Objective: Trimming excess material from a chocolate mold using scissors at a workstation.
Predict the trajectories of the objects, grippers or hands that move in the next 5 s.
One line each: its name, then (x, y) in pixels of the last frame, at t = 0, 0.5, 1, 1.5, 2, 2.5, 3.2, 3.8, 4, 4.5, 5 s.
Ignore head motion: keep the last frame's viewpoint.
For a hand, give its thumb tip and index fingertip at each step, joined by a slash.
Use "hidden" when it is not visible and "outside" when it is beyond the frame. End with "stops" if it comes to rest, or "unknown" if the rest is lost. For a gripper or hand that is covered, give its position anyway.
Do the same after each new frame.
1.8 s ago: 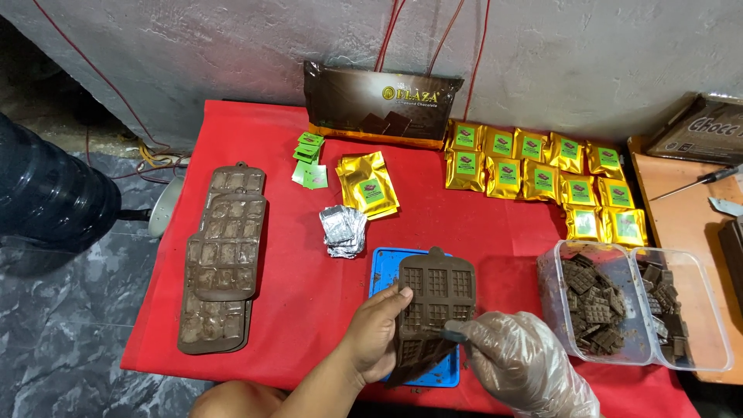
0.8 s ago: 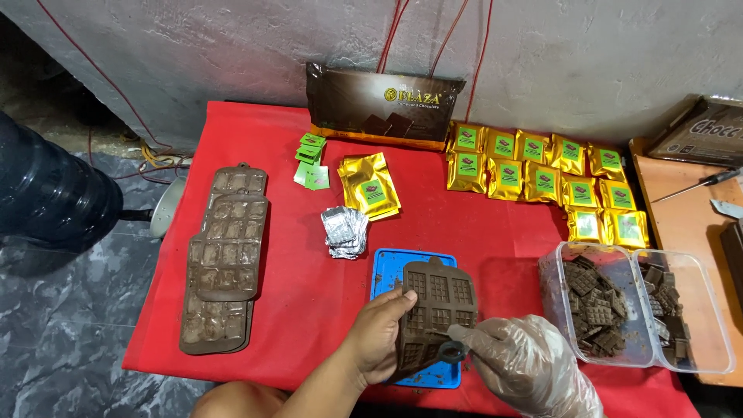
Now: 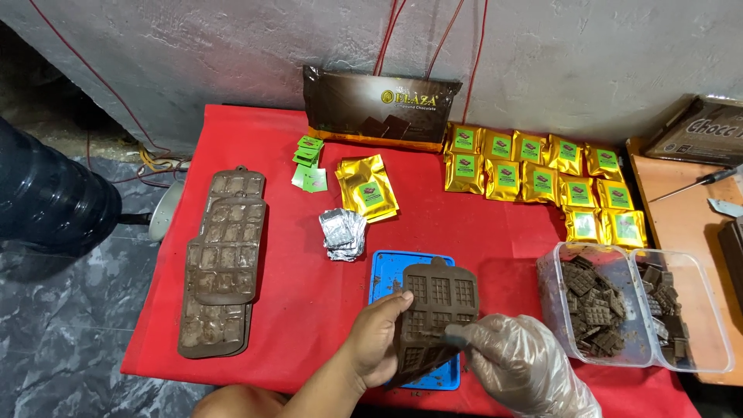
brown silicone waffle-pattern chocolate mold: (438, 320) (442, 320) (439, 324) (443, 325) (443, 330) (437, 323) (435, 324) (426, 326) (424, 318) (424, 326) (422, 315)
black-handled scissors: (450, 338) (440, 334) (443, 333) (452, 319) (442, 346) (482, 312) (483, 307) (468, 322) (469, 314) (465, 319) (468, 321)
left hand: (411, 295)/(431, 300) (416, 297)/(449, 303) (418, 300)/(447, 305) (415, 299)/(452, 309) (415, 296)/(442, 303) (395, 285)/(430, 286) (418, 320)/(432, 306) (406, 305)/(425, 300) stops
right hand: (481, 339)/(451, 331) (457, 342)/(449, 328) (455, 340)/(451, 329) (463, 329)/(462, 317) (468, 347)/(450, 344) (476, 323)/(474, 325) (471, 317)/(469, 317) (474, 329)/(477, 324) (480, 320)/(486, 311) (478, 326)/(482, 322) (478, 326)/(469, 316)

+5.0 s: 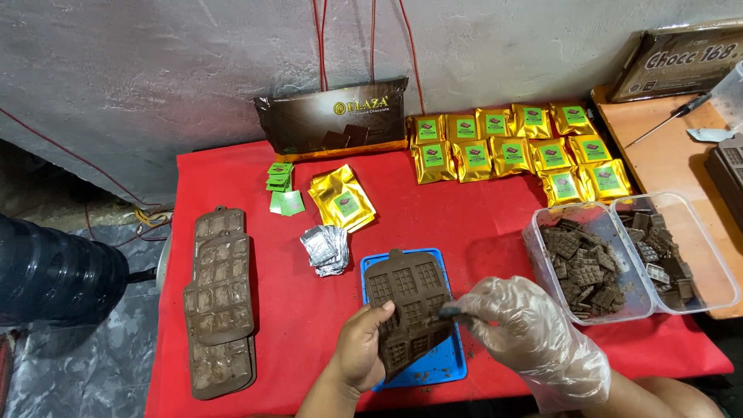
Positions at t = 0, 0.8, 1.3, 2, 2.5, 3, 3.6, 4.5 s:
brown silicone waffle-pattern chocolate mold: (410, 313) (411, 320) (414, 330) (405, 325) (402, 319) (404, 320) (407, 322) (405, 313)
black-handled scissors: (447, 311) (473, 297) (475, 294) (472, 308) (469, 318) (469, 316) (476, 308) (444, 322)
left hand: (390, 304)/(410, 293) (377, 308)/(418, 297) (384, 312)/(419, 302) (371, 305)/(411, 295) (370, 303)/(411, 294) (372, 303)/(412, 295) (374, 304)/(414, 297) (377, 299)/(413, 287)
right hand: (459, 314)/(444, 307) (471, 300)/(480, 299) (478, 300)/(472, 288) (481, 302)/(463, 299) (486, 309)/(465, 305) (482, 311)/(464, 305) (482, 310)/(466, 301) (455, 321)/(434, 313)

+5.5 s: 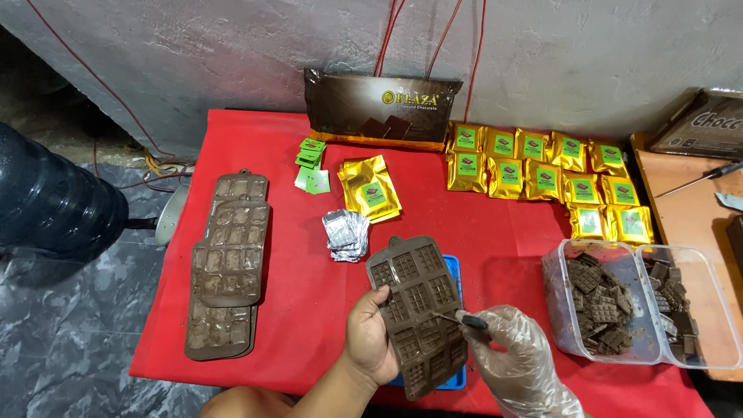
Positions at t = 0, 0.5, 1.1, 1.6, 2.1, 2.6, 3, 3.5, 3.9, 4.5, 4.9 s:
brown silicone waffle-pattern chocolate mold: (419, 313) (420, 313) (425, 318) (422, 313) (432, 322) (433, 321) (435, 323) (433, 323) (431, 321) (435, 323) (427, 315)
black-handled scissors: (468, 323) (479, 321) (496, 314) (467, 332) (459, 327) (457, 335) (456, 336) (453, 337) (453, 337) (454, 335) (464, 324)
left hand: (386, 289)/(433, 282) (385, 288)/(434, 280) (387, 290)/(426, 286) (395, 294)/(438, 283) (412, 304)/(452, 301) (413, 303)/(451, 303) (413, 303)/(454, 305) (412, 301)/(453, 304) (412, 301)/(451, 302) (416, 304)/(456, 307) (404, 298)/(441, 292)
right hand: (467, 327)/(465, 315) (479, 323)/(475, 316) (488, 315)/(490, 304) (476, 332)/(462, 321) (463, 333)/(461, 319) (468, 335)/(453, 325) (472, 337)/(452, 326) (478, 338)/(451, 325) (484, 333)/(453, 323) (486, 339)/(453, 325) (462, 331)/(465, 318)

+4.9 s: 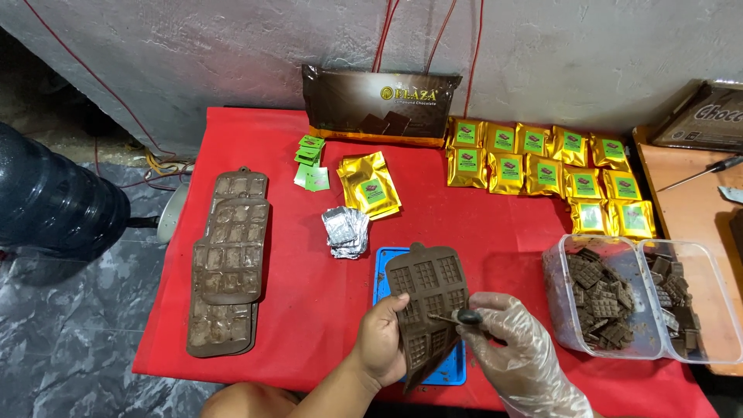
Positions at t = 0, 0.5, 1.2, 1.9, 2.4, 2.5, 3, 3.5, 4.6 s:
brown silicone waffle-pattern chocolate mold: (427, 312) (443, 306) (444, 299) (443, 296) (444, 300) (444, 305) (447, 301) (448, 304) (459, 315)
black-handled scissors: (464, 320) (480, 305) (483, 303) (471, 310) (465, 311) (469, 308) (461, 319) stops
left hand: (405, 295)/(442, 289) (413, 290)/(446, 289) (427, 309)/(445, 291) (429, 310)/(446, 293) (432, 311)/(449, 301) (431, 311)/(449, 298) (431, 316)/(450, 299) (434, 319)/(457, 302) (442, 337)/(469, 314)
right hand: (463, 328)/(465, 315) (469, 317)/(468, 306) (477, 311)/(478, 295) (463, 322)/(467, 304) (462, 322)/(468, 315) (466, 321)/(469, 308) (456, 330)/(459, 311) (461, 330)/(461, 313) (472, 334)/(479, 330)

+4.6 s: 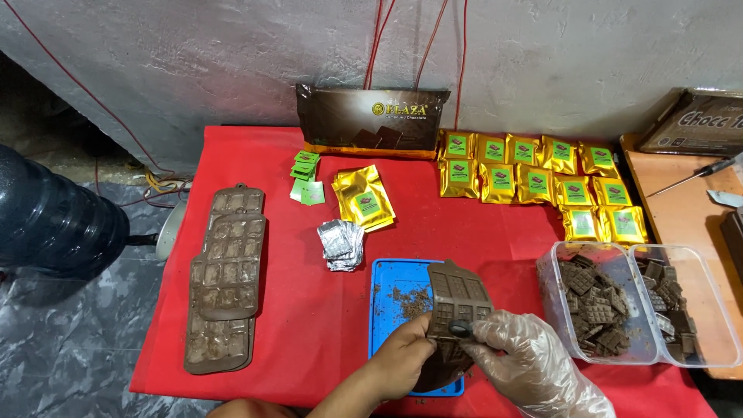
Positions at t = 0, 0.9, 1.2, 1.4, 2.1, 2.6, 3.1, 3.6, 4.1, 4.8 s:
brown silicone waffle-pattern chocolate mold: (454, 325) (451, 325) (440, 315) (404, 296) (406, 310) (405, 310) (413, 315) (437, 313) (439, 320) (430, 327)
black-handled scissors: (459, 333) (464, 327) (482, 318) (504, 314) (479, 339) (480, 345) (478, 344) (505, 327) (476, 317) (469, 326)
left hand: (438, 347)/(464, 324) (434, 343)/(463, 323) (422, 329)/(442, 312) (387, 310)/(407, 291) (378, 307)/(403, 289) (378, 307)/(402, 289) (387, 313)/(410, 290) (413, 328)/(433, 300) (409, 323)/(430, 302) (417, 326)/(434, 316)
right hand: (467, 343)/(474, 339) (468, 337)/(473, 328) (478, 333)/(476, 317) (502, 328)/(524, 339) (498, 337)/(468, 326) (512, 349)/(469, 334) (511, 348)/(470, 333) (501, 326)/(494, 312) (482, 324)/(487, 314) (462, 331)/(473, 352)

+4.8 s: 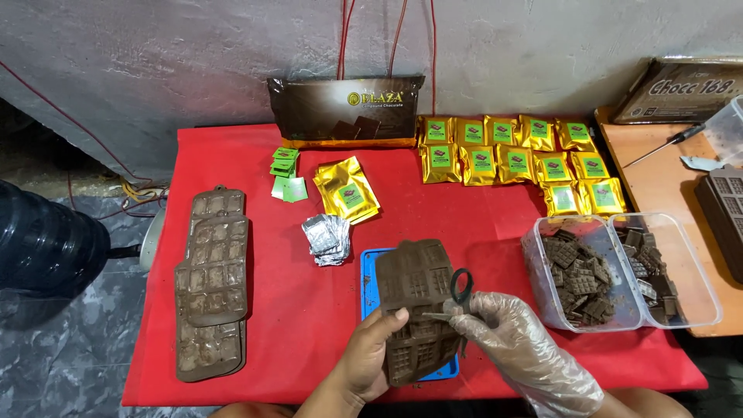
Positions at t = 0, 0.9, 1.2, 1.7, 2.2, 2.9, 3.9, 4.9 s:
brown silicone waffle-pattern chocolate mold: (419, 311) (419, 316) (418, 317) (408, 312) (409, 316) (409, 313) stops
black-handled scissors: (457, 307) (465, 321) (481, 297) (477, 305) (483, 305) (481, 305) (477, 320) (476, 315)
left hand: (406, 312)/(423, 300) (400, 314)/(424, 303) (399, 318)/(424, 303) (384, 317)/(415, 300) (382, 318)/(413, 301) (381, 316)/(414, 301) (373, 311)/(405, 289) (377, 313)/(406, 290)
right hand: (451, 312)/(463, 332) (478, 318)/(456, 311) (488, 302)/(486, 292) (485, 306)/(476, 301) (489, 306)/(481, 297) (488, 306)/(477, 300) (488, 320)/(469, 309) (483, 315)/(475, 308)

